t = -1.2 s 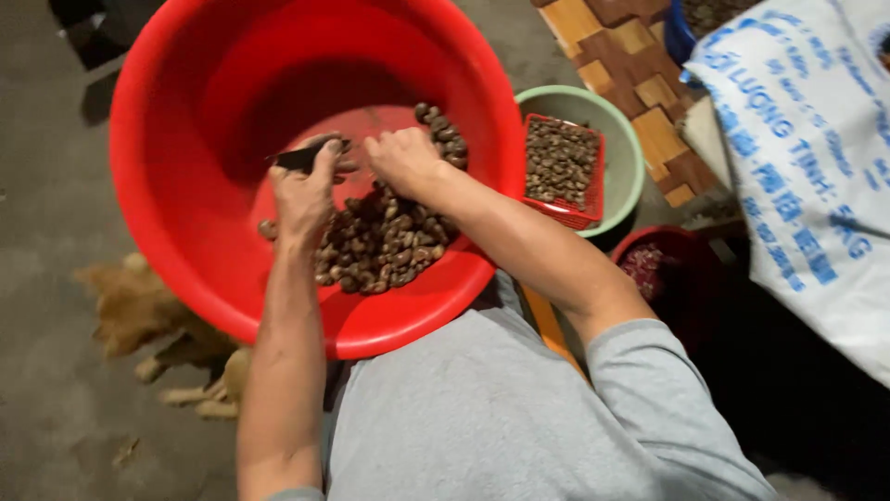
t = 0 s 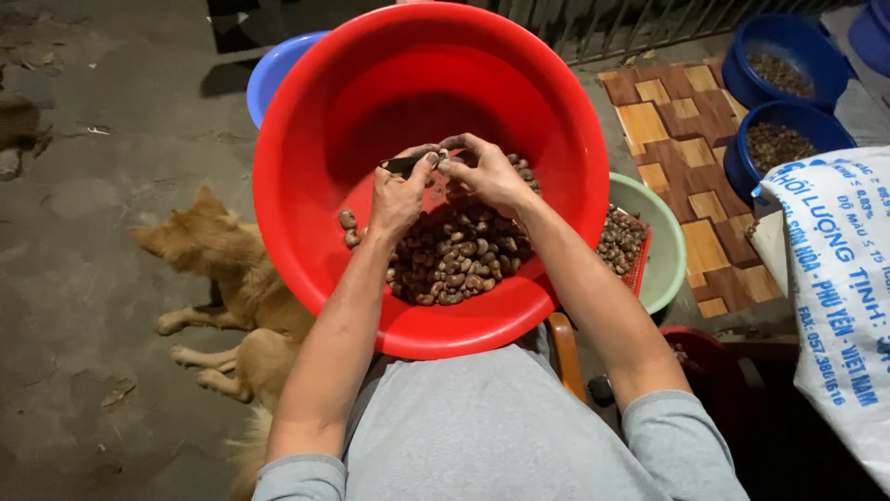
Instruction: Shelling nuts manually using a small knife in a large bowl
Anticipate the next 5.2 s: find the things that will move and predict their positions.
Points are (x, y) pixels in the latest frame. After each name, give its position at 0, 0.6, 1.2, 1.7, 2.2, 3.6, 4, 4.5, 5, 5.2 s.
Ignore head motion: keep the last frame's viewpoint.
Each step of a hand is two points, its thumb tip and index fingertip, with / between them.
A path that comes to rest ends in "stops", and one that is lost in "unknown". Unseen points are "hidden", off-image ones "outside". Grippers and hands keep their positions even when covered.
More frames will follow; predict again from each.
small dark knife: (405, 164) (408, 165) (402, 166) (395, 168) (393, 166) (414, 170) (413, 167) (400, 162) (386, 159) (383, 158)
brown cashew nut: hidden hidden hidden hidden hidden hidden (450, 164) (434, 161) (427, 152) (430, 151)
left hand: (433, 155)/(438, 146) (440, 156)/(442, 149) (437, 154)/(440, 147) (432, 153)/(437, 147) (423, 156)/(429, 150) (434, 167)/(436, 158) (436, 161)/(438, 151) (428, 152)/(431, 142) (419, 146)/(422, 138) (417, 147)/(422, 140)

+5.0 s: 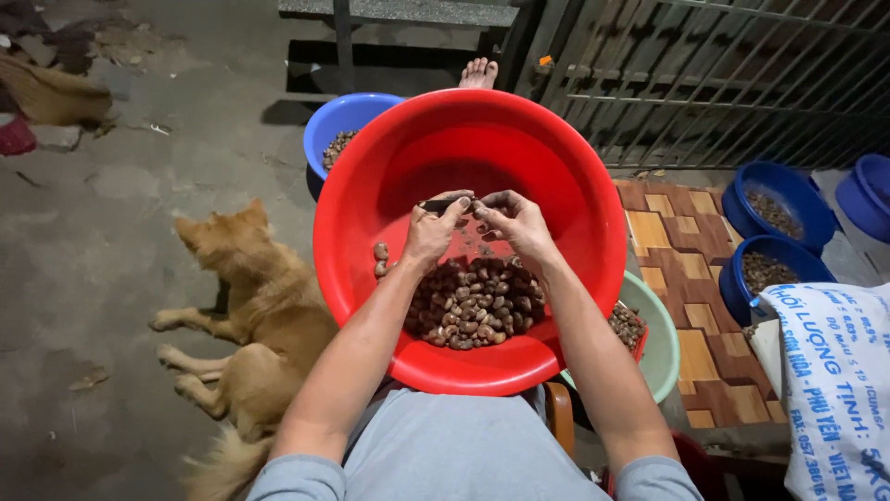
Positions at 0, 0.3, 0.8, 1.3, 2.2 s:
small dark knife: (438, 205) (436, 203) (442, 208) (450, 232) (463, 232)
left hand: (470, 199)/(473, 194) (468, 200)/(473, 195) (469, 208)/(471, 200) (474, 225)/(473, 227) (487, 235)/(492, 229)
right hand: (478, 209)/(483, 201) (476, 214)/(481, 201) (498, 193)/(505, 186) (672, 251)/(678, 247) (530, 276)/(533, 252)

